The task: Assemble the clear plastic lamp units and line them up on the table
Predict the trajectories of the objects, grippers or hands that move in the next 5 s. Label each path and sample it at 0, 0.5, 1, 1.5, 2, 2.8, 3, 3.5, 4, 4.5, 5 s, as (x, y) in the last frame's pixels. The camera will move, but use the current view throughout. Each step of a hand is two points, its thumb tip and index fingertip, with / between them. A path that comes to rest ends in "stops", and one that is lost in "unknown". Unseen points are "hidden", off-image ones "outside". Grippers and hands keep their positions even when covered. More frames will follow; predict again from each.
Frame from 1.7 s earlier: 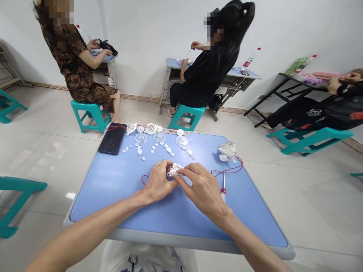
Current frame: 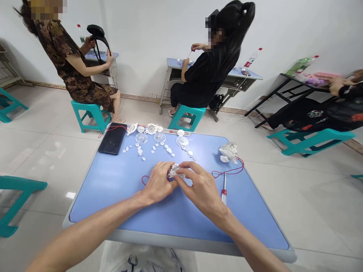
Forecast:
right hand: (178, 174)/(175, 174) (178, 175)/(175, 173) (179, 174)/(175, 172) (177, 173)/(176, 172) (187, 156)/(187, 154) (181, 148)/(179, 147) stops

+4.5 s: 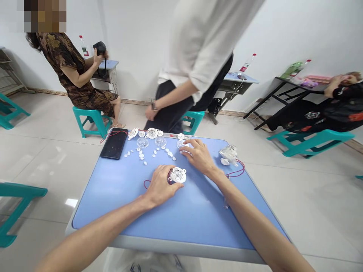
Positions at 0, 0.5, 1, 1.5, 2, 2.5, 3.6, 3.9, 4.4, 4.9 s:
left hand: (181, 185)/(178, 169) (181, 185)/(178, 169) (181, 185)/(177, 169) (182, 185)/(177, 170) (179, 182)/(178, 169) (175, 183)/(178, 170) stops
right hand: (183, 152)/(179, 150) (183, 152)/(179, 151) (185, 151)/(181, 150) (191, 158)/(186, 157) (178, 178)/(176, 172) (176, 177)/(175, 173) stops

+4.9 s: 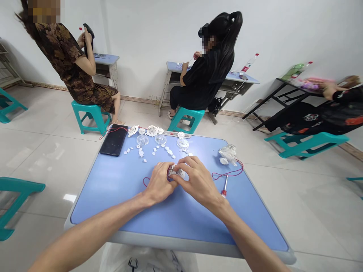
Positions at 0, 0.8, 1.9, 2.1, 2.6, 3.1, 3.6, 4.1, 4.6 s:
left hand: (173, 179)/(177, 168) (175, 179)/(177, 168) (178, 185)/(172, 168) (177, 183)/(173, 167) stops
right hand: (174, 173)/(174, 172) (174, 172)/(173, 171) (180, 158)/(179, 154) (182, 152)/(180, 150) (179, 149)/(175, 149) stops

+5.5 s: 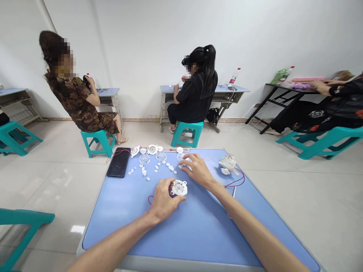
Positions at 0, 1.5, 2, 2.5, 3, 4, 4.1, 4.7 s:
right hand: (182, 167)/(179, 165) (185, 191)/(183, 193) (185, 192)/(180, 193) (184, 193)/(180, 193) (184, 194)/(181, 193) (186, 195)/(184, 196) stops

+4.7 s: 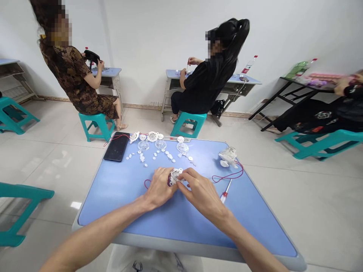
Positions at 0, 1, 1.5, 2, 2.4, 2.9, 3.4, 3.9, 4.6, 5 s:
right hand: (180, 180)/(178, 181) (181, 182)/(178, 184) (181, 181)/(179, 182) (180, 181)/(179, 182) (181, 182)/(179, 180) (182, 181)/(177, 180) (181, 180)/(176, 179) (180, 174)/(179, 173) (181, 157)/(177, 158) (180, 157)/(175, 158)

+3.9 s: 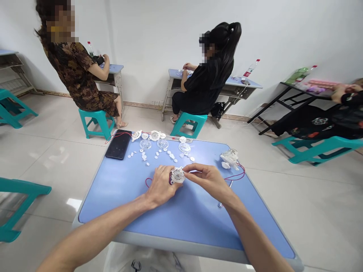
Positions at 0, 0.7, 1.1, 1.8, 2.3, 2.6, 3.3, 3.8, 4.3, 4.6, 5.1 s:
right hand: (184, 174)/(181, 172) (183, 157)/(179, 157) (182, 157)/(177, 158) (182, 158)/(178, 159) (182, 157)/(179, 159) (182, 158)/(178, 159) (182, 158)/(179, 160) (183, 158)/(179, 160) (188, 155)/(182, 157) (195, 154)/(190, 153) (177, 193)/(175, 165)

